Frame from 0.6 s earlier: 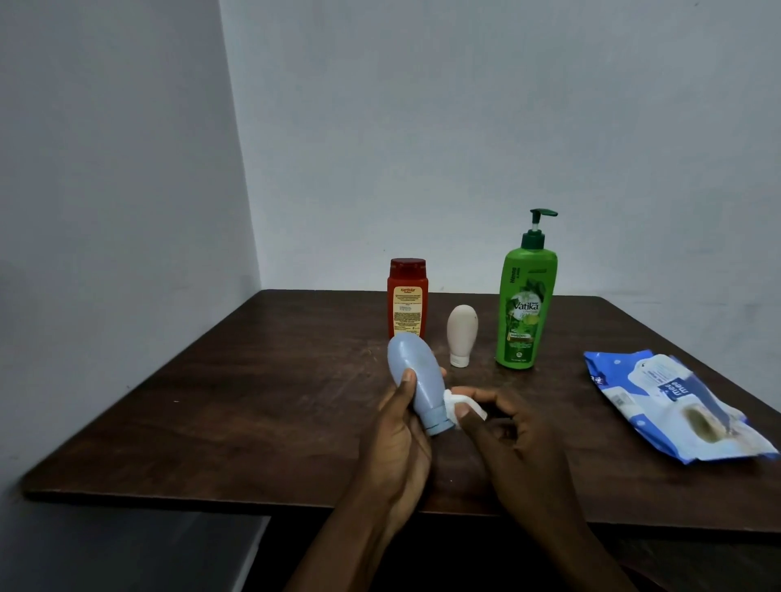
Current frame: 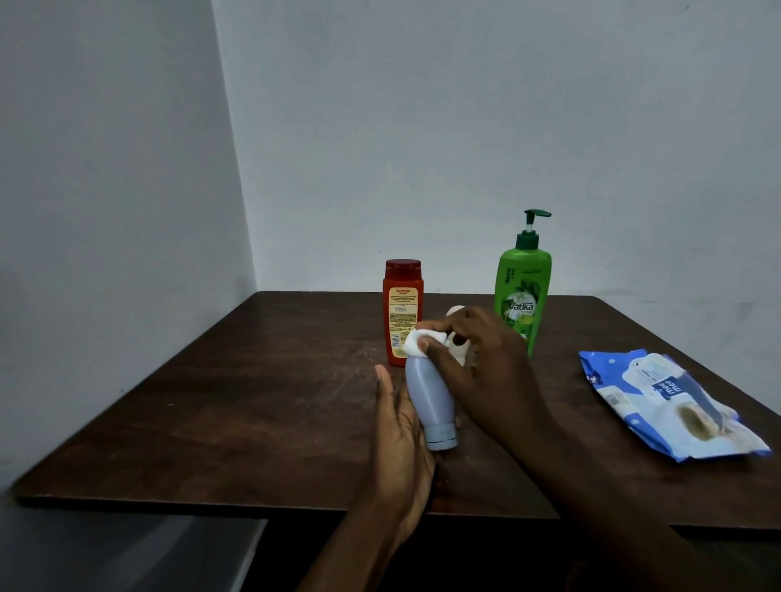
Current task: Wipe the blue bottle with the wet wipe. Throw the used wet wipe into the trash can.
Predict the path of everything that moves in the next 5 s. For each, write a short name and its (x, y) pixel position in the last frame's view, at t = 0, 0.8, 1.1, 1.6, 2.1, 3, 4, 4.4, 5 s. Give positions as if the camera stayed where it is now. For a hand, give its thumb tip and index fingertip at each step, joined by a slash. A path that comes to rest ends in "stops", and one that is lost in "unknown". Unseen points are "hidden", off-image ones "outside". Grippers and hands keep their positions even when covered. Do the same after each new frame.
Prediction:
small blue squeeze bottle: (431, 393) (418, 391) (410, 387) (409, 386) (386, 359) (348, 338) stops
white wet wipe: (422, 341) (455, 399) (428, 424) (436, 397) (431, 408) (393, 366) (388, 364) (393, 350) (525, 402)
left hand: (401, 369)/(436, 376) (424, 381)/(451, 382) (405, 376)/(445, 388) (408, 376)/(446, 375) (405, 372)/(406, 364) (352, 353)/(334, 332) (356, 347)/(325, 327) (399, 358)/(389, 338) (516, 401)/(528, 383)
right hand: (427, 341)/(429, 327) (452, 404)/(453, 391) (438, 439)/(437, 409) (441, 400)/(453, 401) (438, 410)/(434, 396) (399, 363)/(399, 350) (394, 361)/(394, 350) (406, 355)/(405, 345) (535, 405)/(530, 392)

